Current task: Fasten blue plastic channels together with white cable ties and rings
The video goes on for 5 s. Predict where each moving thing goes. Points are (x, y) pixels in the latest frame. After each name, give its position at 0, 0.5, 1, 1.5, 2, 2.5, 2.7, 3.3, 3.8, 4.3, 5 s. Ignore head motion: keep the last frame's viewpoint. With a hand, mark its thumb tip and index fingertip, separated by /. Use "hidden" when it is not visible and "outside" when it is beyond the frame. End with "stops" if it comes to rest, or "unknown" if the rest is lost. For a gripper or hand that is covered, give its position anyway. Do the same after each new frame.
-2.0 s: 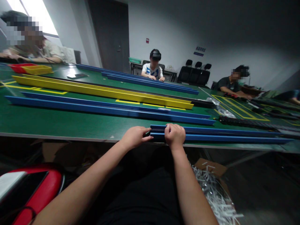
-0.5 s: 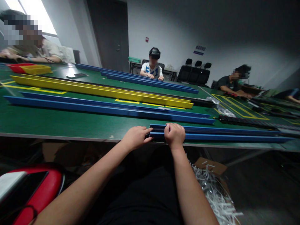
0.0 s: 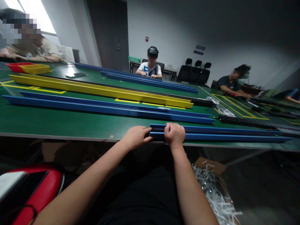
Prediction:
left hand: (152, 138)/(152, 130) (151, 138)/(152, 131) (153, 138)/(153, 135) (153, 138)/(152, 136) (152, 138)/(153, 133) (152, 138)/(153, 131) stops

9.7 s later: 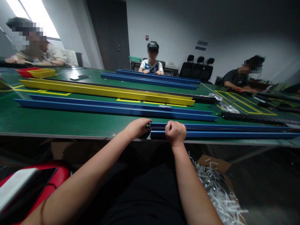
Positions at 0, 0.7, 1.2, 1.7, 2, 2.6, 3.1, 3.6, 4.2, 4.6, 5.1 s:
left hand: (150, 128)/(151, 122) (152, 127)/(153, 126) (152, 127)/(152, 127) (152, 126)/(152, 126) (152, 126)/(152, 126) (152, 126)/(153, 126) (153, 125)/(153, 125) (151, 127)/(154, 122) (151, 128)/(154, 126) stops

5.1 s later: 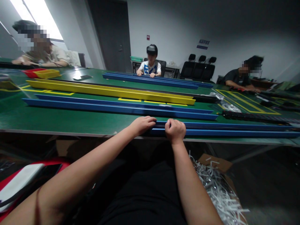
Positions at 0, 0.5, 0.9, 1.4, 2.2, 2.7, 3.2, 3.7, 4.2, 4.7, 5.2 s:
long blue plastic channel: (220, 130) (220, 130) (221, 130) (221, 130) (211, 128) (206, 127) (204, 128) stops
thin white strip: hidden (163, 121) (165, 122) (168, 123) (165, 122) (170, 123) (173, 122) (171, 122) (171, 121) (172, 118) (170, 120)
left hand: (152, 126)/(155, 126) (161, 121)/(162, 121) (164, 120)/(164, 119) (168, 127)/(164, 113) (145, 123)/(144, 117) (158, 127)/(150, 121) (162, 128)/(154, 122) stops
right hand: (169, 122)/(169, 124) (164, 121)/(166, 121) (163, 124)/(165, 121) (167, 121)/(166, 123) (171, 120)/(167, 119) (173, 122)/(168, 123) (173, 121)/(170, 123) (172, 121)/(169, 122) (174, 122)/(171, 120) (175, 121)/(171, 118) (173, 122)/(170, 120)

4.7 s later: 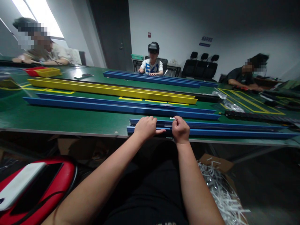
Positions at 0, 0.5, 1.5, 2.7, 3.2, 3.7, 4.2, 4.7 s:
long blue plastic channel: (206, 130) (207, 131) (207, 130) (207, 131) (195, 130) (196, 129) (191, 130) (184, 130)
thin white strip: (173, 118) (171, 120) (170, 121) (178, 120) (172, 125) (175, 120) (180, 119) (174, 125)
left hand: (164, 130)/(155, 123) (164, 130)/(154, 124) (163, 130)/(155, 124) (163, 130)/(154, 123) (150, 128)/(144, 119) (171, 133)/(165, 118) (166, 132)/(157, 123) (156, 131)/(148, 122)
right hand: (176, 121)/(173, 118) (174, 122)/(171, 120) (173, 122)/(171, 120) (182, 117)/(177, 114) (172, 129)/(173, 128) (175, 118)/(173, 121) (178, 118)/(177, 123) (173, 128)/(172, 129)

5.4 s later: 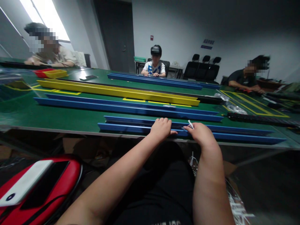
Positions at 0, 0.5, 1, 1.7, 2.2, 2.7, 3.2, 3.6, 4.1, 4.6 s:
long blue plastic channel: (186, 131) (173, 130) (170, 130) (166, 129) (153, 128) (153, 128) (149, 128) (149, 128) (139, 127) (139, 127)
thin white strip: (190, 125) (188, 121) (186, 119) (187, 121) (186, 127) (188, 124) (185, 121) (187, 122) (188, 127) (191, 126)
left hand: (177, 133)/(170, 124) (161, 132)/(156, 122) (164, 131)/(157, 123) (178, 133)/(168, 126) (162, 132)/(156, 123) (163, 133)/(156, 124) (179, 135)/(169, 126) (178, 135)/(168, 126) (166, 133)/(159, 125) (181, 136)/(173, 125)
right hand: (185, 127)/(188, 132) (186, 122)/(187, 126) (185, 121)/(183, 123) (182, 123)/(185, 126) (185, 135)/(185, 131) (188, 126)/(188, 130) (183, 122)/(186, 126) (185, 125)/(187, 128) (184, 132)/(186, 131) (189, 128)/(190, 132)

